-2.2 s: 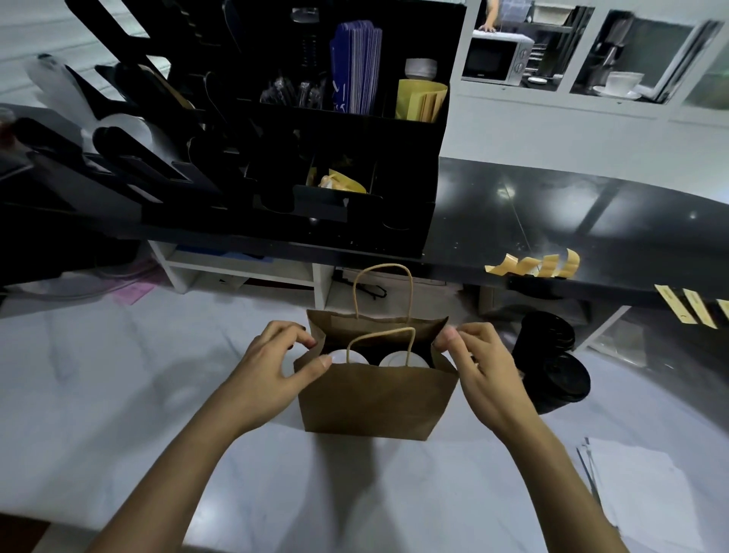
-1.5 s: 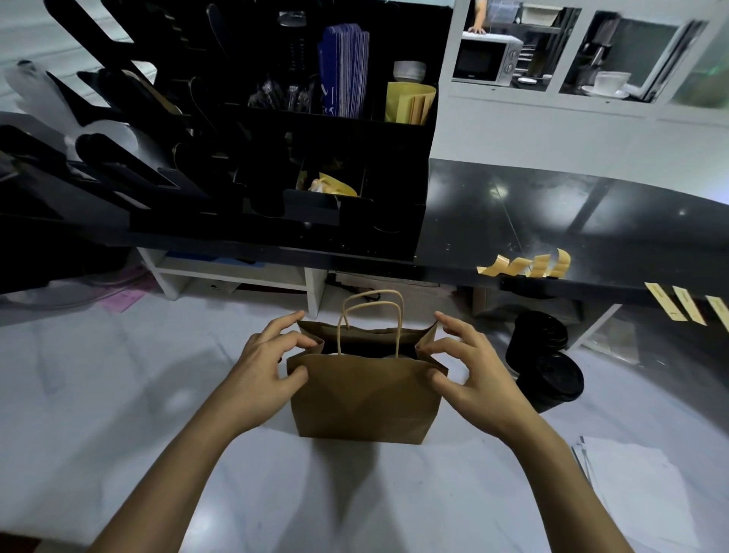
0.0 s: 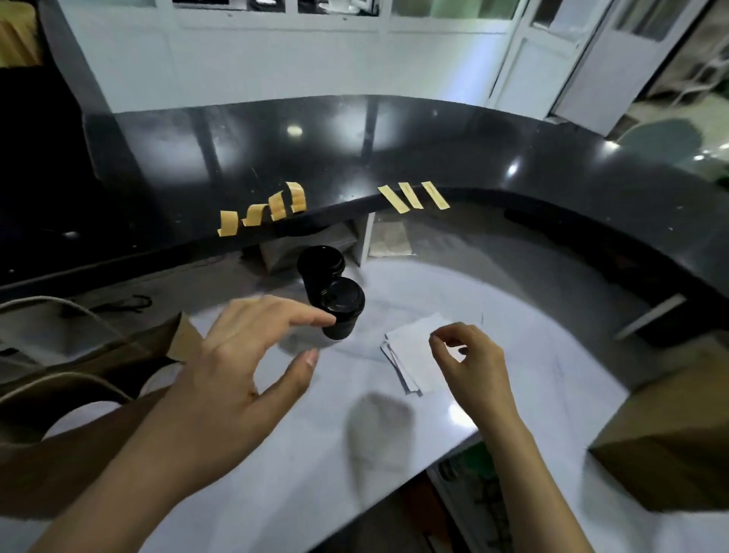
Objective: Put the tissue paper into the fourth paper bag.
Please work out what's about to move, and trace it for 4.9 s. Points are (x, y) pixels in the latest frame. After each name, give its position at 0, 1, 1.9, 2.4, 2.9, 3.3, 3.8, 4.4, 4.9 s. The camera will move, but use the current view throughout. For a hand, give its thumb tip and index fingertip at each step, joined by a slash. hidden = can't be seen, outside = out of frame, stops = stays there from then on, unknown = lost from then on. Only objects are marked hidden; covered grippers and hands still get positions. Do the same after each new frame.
brown paper bag: (80, 428) (80, 428) (80, 428) (80, 428) (80, 428) (80, 428) (80, 428) (114, 433) (102, 456)
white tissue paper: (417, 349) (423, 344) (436, 335) (368, 376) (283, 373) (275, 326) (205, 308) (85, 342) (76, 423)
left hand: (317, 356)/(337, 329) (364, 367)/(379, 353) (343, 375)/(356, 362) (316, 373)/(320, 320) (235, 371)/(213, 308) (134, 402)/(124, 343) outside (29, 462)/outside (36, 459)/outside
right hand: (435, 342)/(432, 342) (447, 381)/(435, 367) (441, 367)/(435, 358) (392, 352)/(385, 327) (325, 361)/(312, 322) (290, 315)/(282, 300) (210, 296)/(215, 296) (105, 375)/(96, 374) (115, 427)/(97, 421)

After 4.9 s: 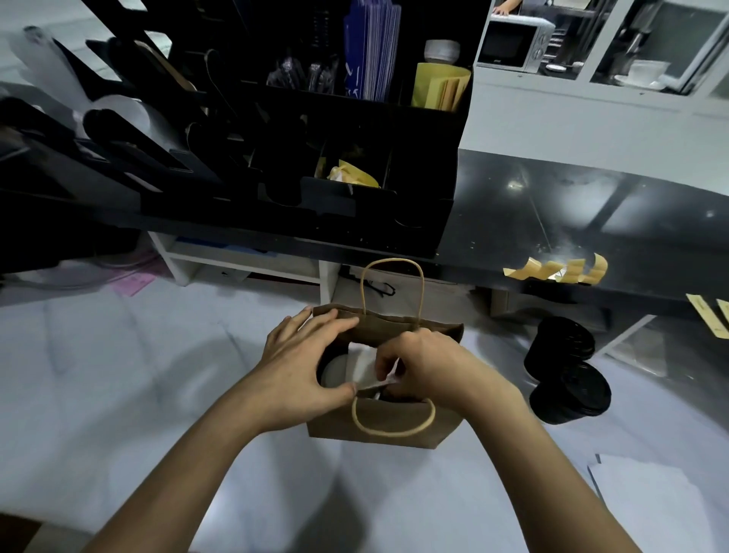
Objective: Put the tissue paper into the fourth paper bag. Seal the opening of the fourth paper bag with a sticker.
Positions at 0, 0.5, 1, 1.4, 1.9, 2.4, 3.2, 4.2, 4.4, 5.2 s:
brown paper bag: (382, 405) (387, 394) (384, 397) (382, 390) (390, 385) (396, 381) (393, 382) (397, 388) (393, 391) (417, 382)
white tissue paper: (368, 367) (385, 360) (385, 360) (385, 360) hidden hidden hidden hidden hidden hidden
tan sticker strip: (523, 270) (523, 270) (523, 270) (523, 270) (523, 270) (523, 270) (513, 282) (498, 313) (461, 343) (350, 356)
left hand: (360, 382)/(359, 308) (329, 340)/(332, 307) (345, 369)/(339, 349) (325, 371)/(342, 338) (334, 346)/(348, 332) (338, 345)/(353, 341) (337, 346)/(349, 342) (341, 353)/(340, 347) (339, 352)/(341, 346) (343, 358)/(342, 347)
right hand: (385, 386)/(377, 373) (448, 323)/(451, 334) (443, 354)/(437, 364) (436, 382)/(438, 369) (450, 365)/(458, 359) (508, 292)/(492, 311) (517, 290)/(513, 294) (505, 319)/(493, 327) (467, 347)/(455, 356) (351, 360)/(344, 371)

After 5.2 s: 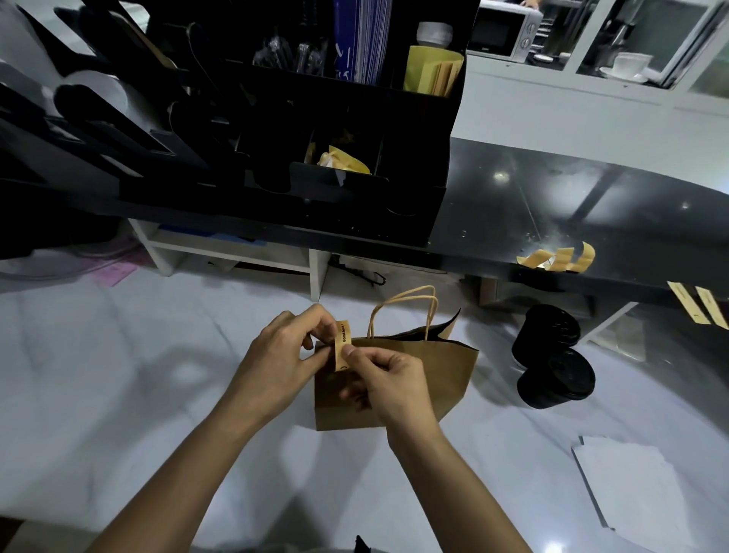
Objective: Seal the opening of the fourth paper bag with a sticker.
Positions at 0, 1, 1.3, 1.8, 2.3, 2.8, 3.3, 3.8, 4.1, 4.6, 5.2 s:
brown paper bag: (410, 371) (409, 368) (406, 364) (360, 375) (364, 366) (387, 372) (389, 366) (388, 366) (391, 364) (389, 366) (396, 364)
tan sticker strip: (343, 345) (342, 350) (341, 357) (323, 344) (313, 333) stops
tan sticker strip: (534, 259) (534, 259) (534, 259) (534, 259) (534, 259) (534, 259) (534, 259) (534, 259) (523, 260) (524, 270) (466, 284)
left hand: (336, 347)/(335, 336) (341, 348)/(352, 336) (344, 342)/(347, 340) (324, 332)/(329, 325) (320, 319)/(318, 303) (393, 341)/(391, 281) (407, 331)/(407, 273) (406, 333)/(409, 285) stops
right hand: (345, 349)/(337, 360) (343, 349)/(345, 380) (343, 362)/(351, 381) (365, 353)/(375, 373) (420, 334)/(446, 332) (432, 354)/(426, 328) (426, 343)/(435, 332) (544, 268)/(515, 283) (523, 264)/(510, 271) (519, 270)/(512, 272) (469, 295)/(462, 284)

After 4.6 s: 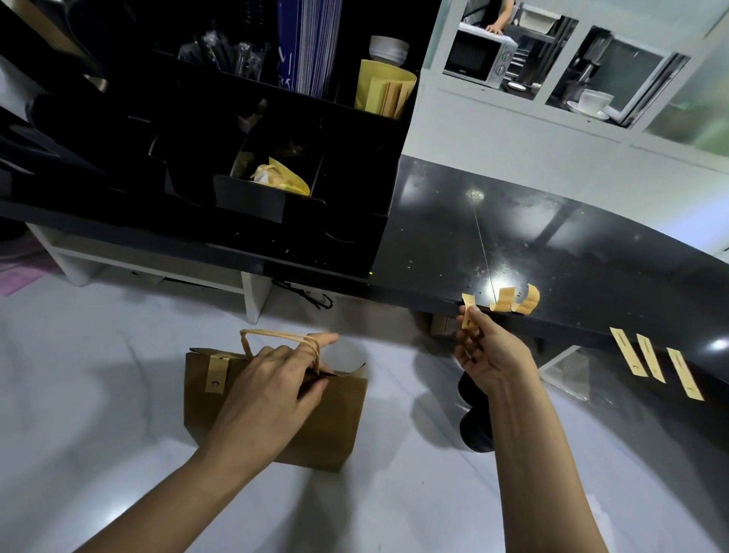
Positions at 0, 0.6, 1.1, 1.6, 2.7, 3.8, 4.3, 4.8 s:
brown paper bag: (302, 422) (310, 419) (305, 427) (308, 432) (294, 441) (298, 438) (297, 445) (268, 436)
tan sticker strip: (468, 309) (401, 327) (344, 374) (343, 374) (343, 387) (346, 399) (338, 404) (373, 376)
left hand: (329, 381)/(336, 328) (332, 376)/(335, 328) (327, 380)/(329, 370) (326, 379)/(353, 356) (344, 382)/(353, 374) (343, 391)/(347, 387) (315, 394)/(329, 341) (178, 427)/(157, 398)
right hand: (463, 309)/(456, 311) (402, 339)/(397, 326) (345, 377)/(376, 376) (346, 376)/(376, 379) (341, 387)/(372, 386) (337, 396)/(340, 397) (339, 402)/(341, 403) (338, 422)/(363, 397)

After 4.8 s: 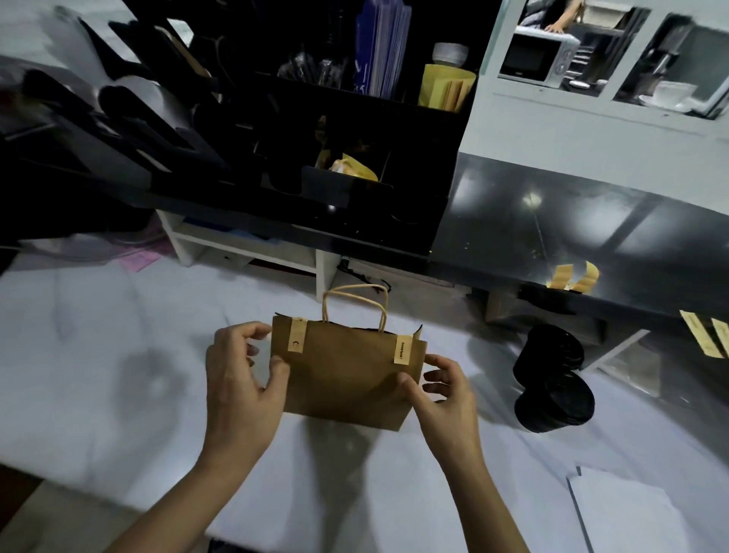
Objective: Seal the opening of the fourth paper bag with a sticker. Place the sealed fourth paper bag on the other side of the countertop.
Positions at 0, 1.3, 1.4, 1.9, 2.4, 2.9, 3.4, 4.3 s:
brown paper bag: (345, 374) (368, 369) (377, 365) (420, 366) (513, 525) outside hidden hidden
left hand: (278, 358)/(266, 330) (306, 379)/(297, 343) (310, 373)/(305, 339) (353, 356)/(358, 322) (440, 453)/(459, 422) outside unknown
right hand: (401, 373)/(423, 356) (423, 392)/(444, 364) (432, 394)/(455, 366) (476, 418)/(509, 397) outside unknown

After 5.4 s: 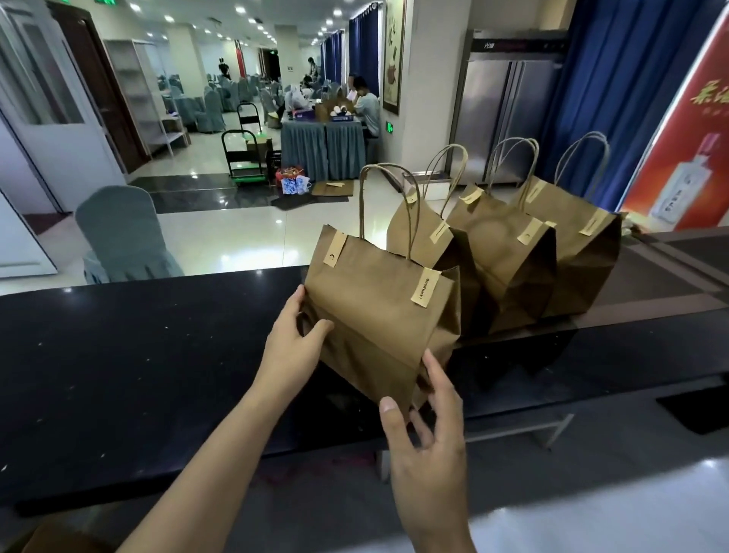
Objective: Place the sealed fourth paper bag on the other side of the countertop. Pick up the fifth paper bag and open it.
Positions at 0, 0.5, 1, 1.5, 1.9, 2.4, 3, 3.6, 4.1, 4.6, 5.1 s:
brown paper bag: (379, 319) (373, 284) (390, 269) (394, 265) (393, 270) (393, 270) hidden hidden hidden hidden hidden
brown paper bag: (51, 540) (51, 540) (51, 540) (51, 540) (51, 540) (51, 540) (51, 540) outside outside outside outside
left hand: (330, 320)/(308, 280) (355, 319)/(349, 287) (376, 295)/(370, 270) (375, 279)/(371, 261) (357, 310)/(352, 287) (248, 406)/(240, 367) outside outside outside outside unknown
right hand: (382, 405)/(420, 354) (361, 356)/(377, 316) (384, 334)/(397, 299) (381, 325)/(395, 292) (379, 331)/(390, 298) (291, 370)/(289, 334) (72, 507)/(52, 480) outside outside outside outside

